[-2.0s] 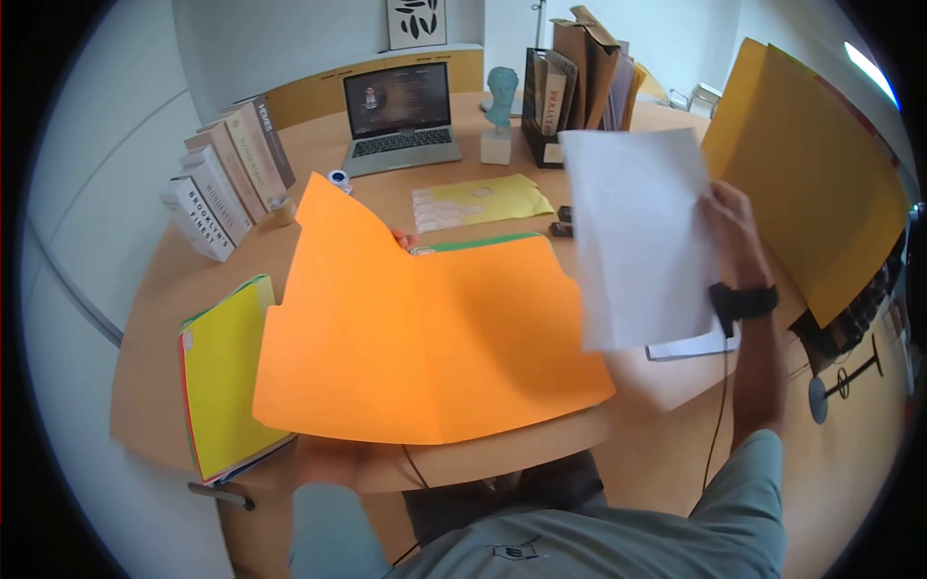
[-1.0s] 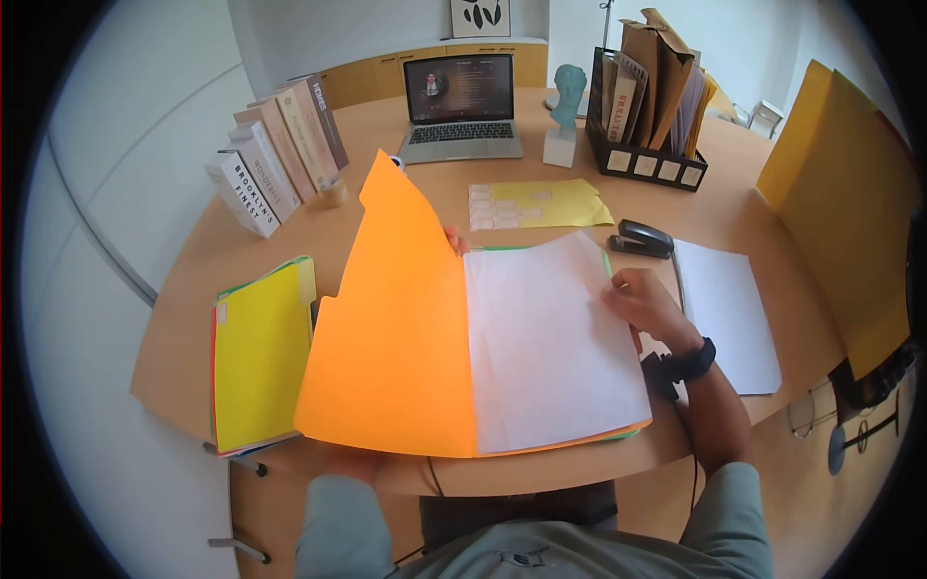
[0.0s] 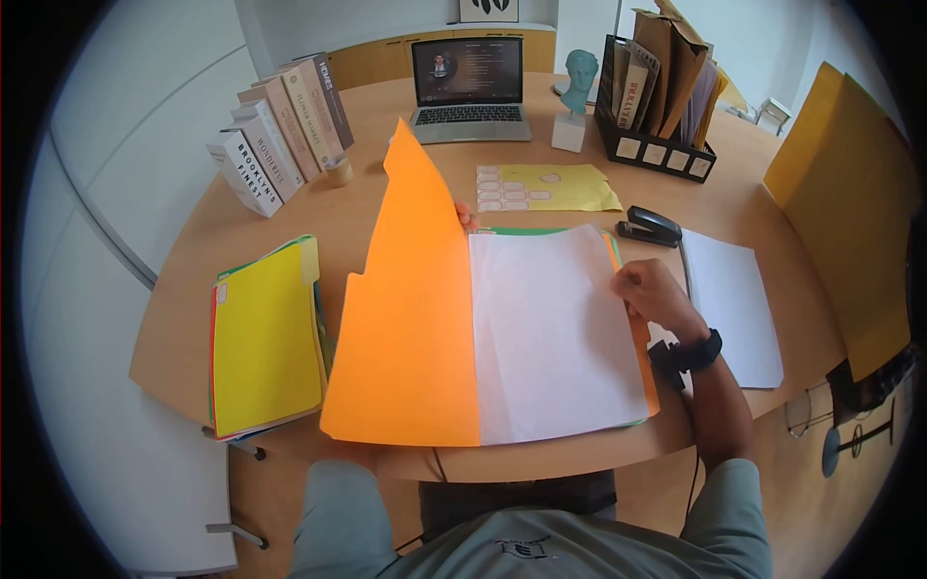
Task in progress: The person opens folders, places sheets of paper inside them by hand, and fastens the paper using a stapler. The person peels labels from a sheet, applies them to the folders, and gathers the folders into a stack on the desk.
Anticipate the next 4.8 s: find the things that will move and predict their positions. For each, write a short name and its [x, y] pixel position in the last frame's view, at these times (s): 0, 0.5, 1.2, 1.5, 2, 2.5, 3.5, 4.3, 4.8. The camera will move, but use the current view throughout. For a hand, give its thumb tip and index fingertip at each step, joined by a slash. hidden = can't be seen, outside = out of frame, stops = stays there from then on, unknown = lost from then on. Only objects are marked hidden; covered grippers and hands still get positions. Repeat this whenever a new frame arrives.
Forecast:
orange folder: [466, 336] [467, 336] [474, 335] [472, 331] [473, 333] [472, 335] [465, 336] [500, 328] [534, 330]
black stapler: [649, 227] [649, 227] [540, 210] [535, 213] [531, 216] [531, 216] [520, 233] [589, 209] [648, 224]
left hand: [447, 199]/[470, 199] [446, 198]/[467, 198] [450, 198]/[470, 197] [453, 196]/[472, 196] [455, 195]/[474, 194] [455, 194]/[473, 194] [444, 208]/[462, 206] [449, 218]/[456, 226] [449, 237]/[441, 224]
right hand: [618, 283]/[621, 295] [653, 223]/[657, 204] [552, 216]/[538, 197] [544, 220]/[529, 206] [541, 223]/[525, 212] [542, 224]/[521, 213] [530, 243]/[513, 230] [594, 214]/[585, 200] [649, 218]/[650, 203]

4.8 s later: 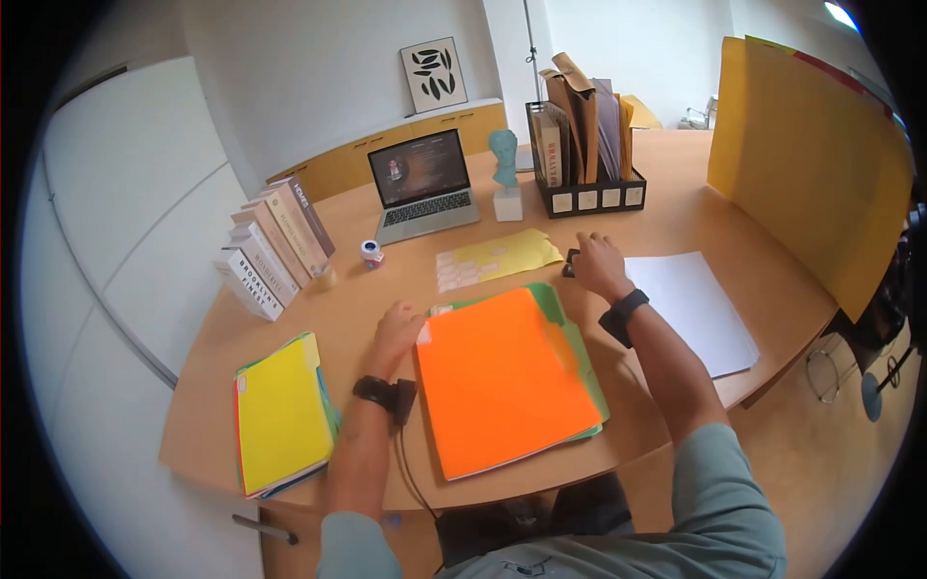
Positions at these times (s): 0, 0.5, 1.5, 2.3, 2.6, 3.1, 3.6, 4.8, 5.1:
orange folder: [504, 379] [499, 363] [514, 384] [510, 380] [501, 374] [494, 370] [417, 335] [279, 407] [279, 407]
green folder: [568, 340] [568, 340] [568, 340] [568, 340] [568, 340] [568, 340] [568, 340] [568, 340] [509, 368]
left hand: [417, 316]/[410, 307] [408, 303]/[411, 302] [425, 317]/[432, 312] [423, 318]/[430, 319] [420, 317]/[428, 318] [434, 318]/[444, 318] [342, 306]/[350, 312] [428, 283]/[437, 282] [439, 299]/[451, 289]
right hand: [579, 259]/[579, 246] [546, 294]/[550, 301] [472, 276]/[484, 276] [439, 293]/[438, 283] [423, 310]/[421, 303] [432, 287]/[433, 286] [561, 219]/[556, 230] [571, 278]/[563, 289] [564, 282]/[560, 282]

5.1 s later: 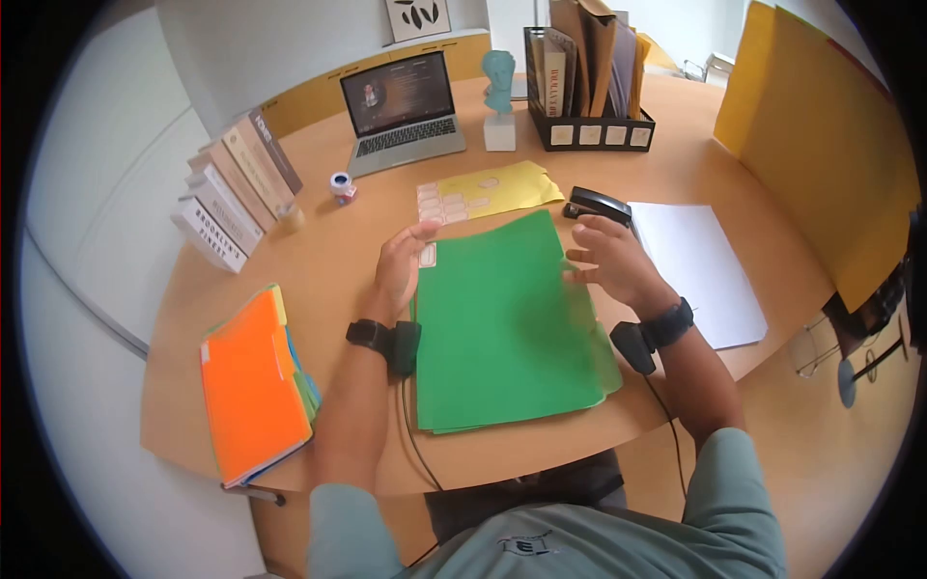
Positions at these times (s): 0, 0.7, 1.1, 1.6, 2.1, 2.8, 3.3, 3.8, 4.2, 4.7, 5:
green folder: [504, 324] [397, 331] [428, 334] [439, 339] [413, 348] [393, 354] [419, 337] [426, 342] stops
white sheet of paper: hidden hidden [691, 277] [694, 273] [694, 268] [664, 223] [504, 301] [509, 320] stops
left hand: [420, 241]/[435, 228] [386, 237]/[399, 222] [376, 233]/[388, 220] [382, 226]/[395, 215] [379, 228]/[392, 218] [366, 270]/[377, 263] [347, 351]/[355, 348] [350, 353]/[357, 350] stops
right hand: [576, 227]/[567, 226] [454, 177]/[450, 179] [700, 218]/[712, 208] [714, 254]/[722, 244] [742, 237]/[742, 237] [725, 179]/[723, 191] [551, 243]/[552, 247] [556, 258]/[561, 266] [558, 260]/[569, 275] stops

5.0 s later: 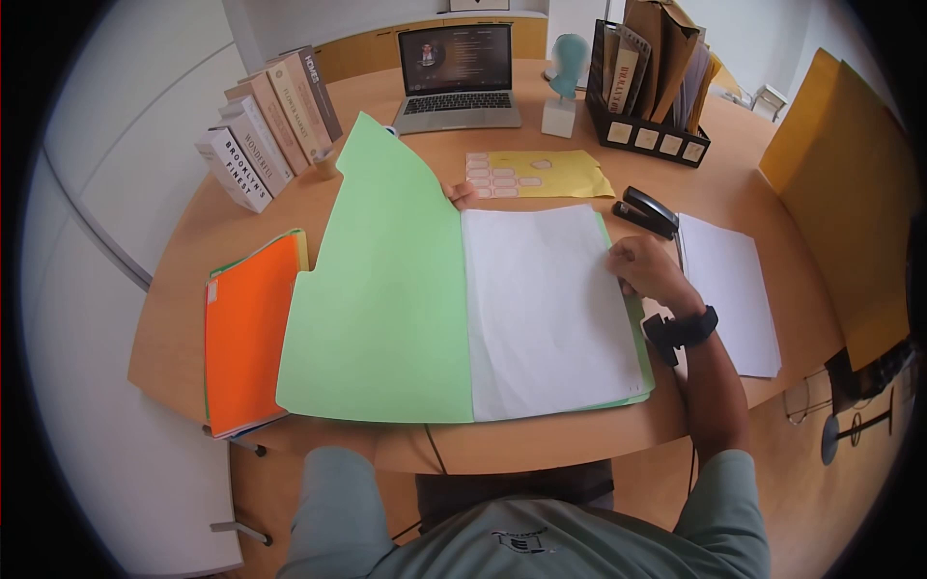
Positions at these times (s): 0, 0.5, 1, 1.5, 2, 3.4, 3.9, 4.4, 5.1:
black stapler: [646, 213] [646, 213] [646, 213] [646, 213] [646, 213] [539, 198] [533, 214] [584, 189] [648, 208]
green folder: [459, 316] [459, 315] [462, 314] [462, 312] [460, 312] [456, 307] [452, 317] [446, 307] [526, 320]
left hand: [370, 316]/[379, 317] [373, 316]/[381, 319] [376, 316]/[385, 319] [377, 316]/[386, 320] [378, 313]/[387, 318] [422, 228]/[434, 237] [439, 198]/[453, 210] [451, 197]/[462, 209] [421, 214]/[425, 210]
right hand: [610, 261]/[615, 271] [610, 265]/[615, 272] [615, 268]/[615, 270] [618, 263]/[619, 271] [644, 209]/[644, 211] [552, 200]/[525, 196] [546, 220]/[522, 210] [592, 195]/[577, 176] [544, 170]/[553, 169]

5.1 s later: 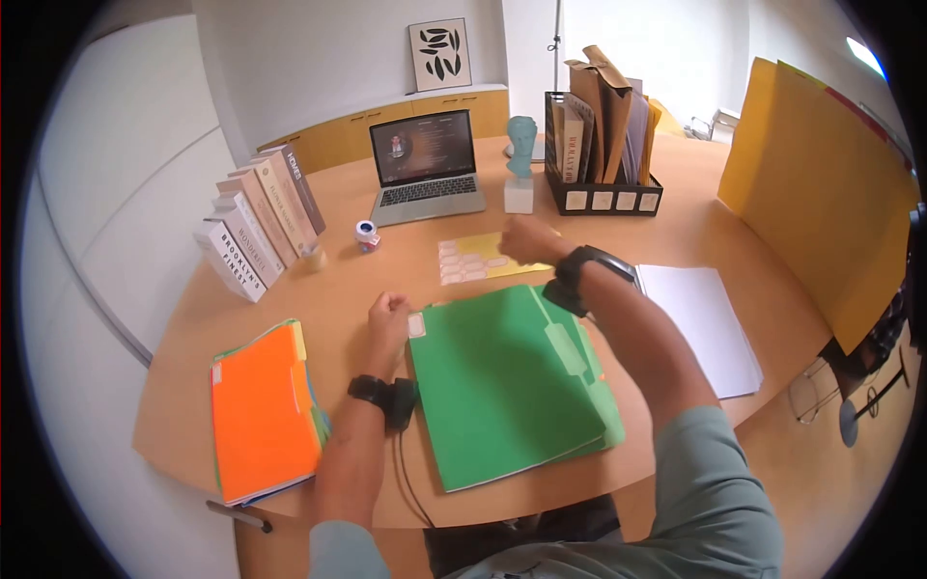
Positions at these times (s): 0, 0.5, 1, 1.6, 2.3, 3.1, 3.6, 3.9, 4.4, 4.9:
green folder: [507, 386] [511, 396] [512, 385] [507, 374] [535, 373] [242, 403] [263, 415] stops
green folder: [601, 405] [601, 405] [601, 405] [601, 405] [601, 405] [601, 405] [601, 405] [601, 405] [521, 383] [525, 382]
left hand: [403, 302]/[406, 298] [410, 308]/[404, 312] [406, 292]/[410, 294] [433, 305]/[437, 315] [487, 316]/[488, 316] [188, 401]/[196, 406] [237, 349]/[242, 350] [433, 287]/[446, 287] [453, 294]/[464, 294] [454, 295]/[462, 295]
right hand: [507, 250]/[516, 247] [476, 277]/[488, 263] [462, 271]/[469, 263] [437, 268]/[439, 266] [529, 205]/[523, 210] [586, 296]/[590, 308] [584, 295]/[583, 304] [598, 298]/[594, 304] [593, 303]/[584, 306] [585, 306]/[578, 306]

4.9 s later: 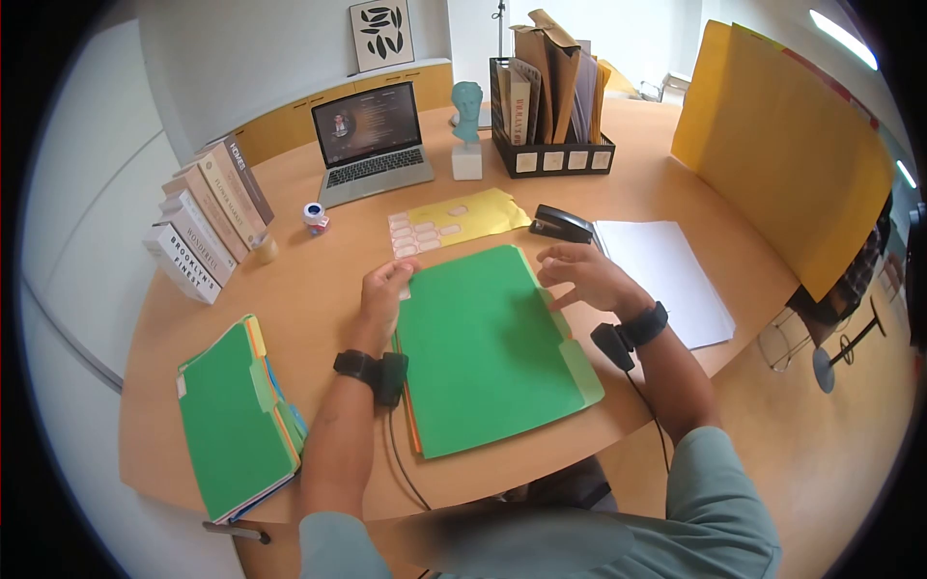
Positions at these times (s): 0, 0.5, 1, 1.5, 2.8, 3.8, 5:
green folder: [492, 350] [487, 339] [435, 365] [406, 366] [397, 373] stops
white sheet of paper: hidden hidden [672, 281] [658, 287] [490, 294] [471, 349] [477, 351]
left hand: [408, 266]/[417, 266] [396, 270]/[404, 259] [364, 270]/[378, 264] [345, 270]/[366, 264] [353, 283]/[369, 282] [348, 278]/[361, 279] [351, 267]/[365, 271]
right hand: [546, 263]/[538, 265] [514, 238]/[504, 245] [470, 240]/[447, 250] [687, 266]/[696, 270] [541, 236]/[547, 248] [519, 283]/[536, 298] [530, 282]/[537, 295]

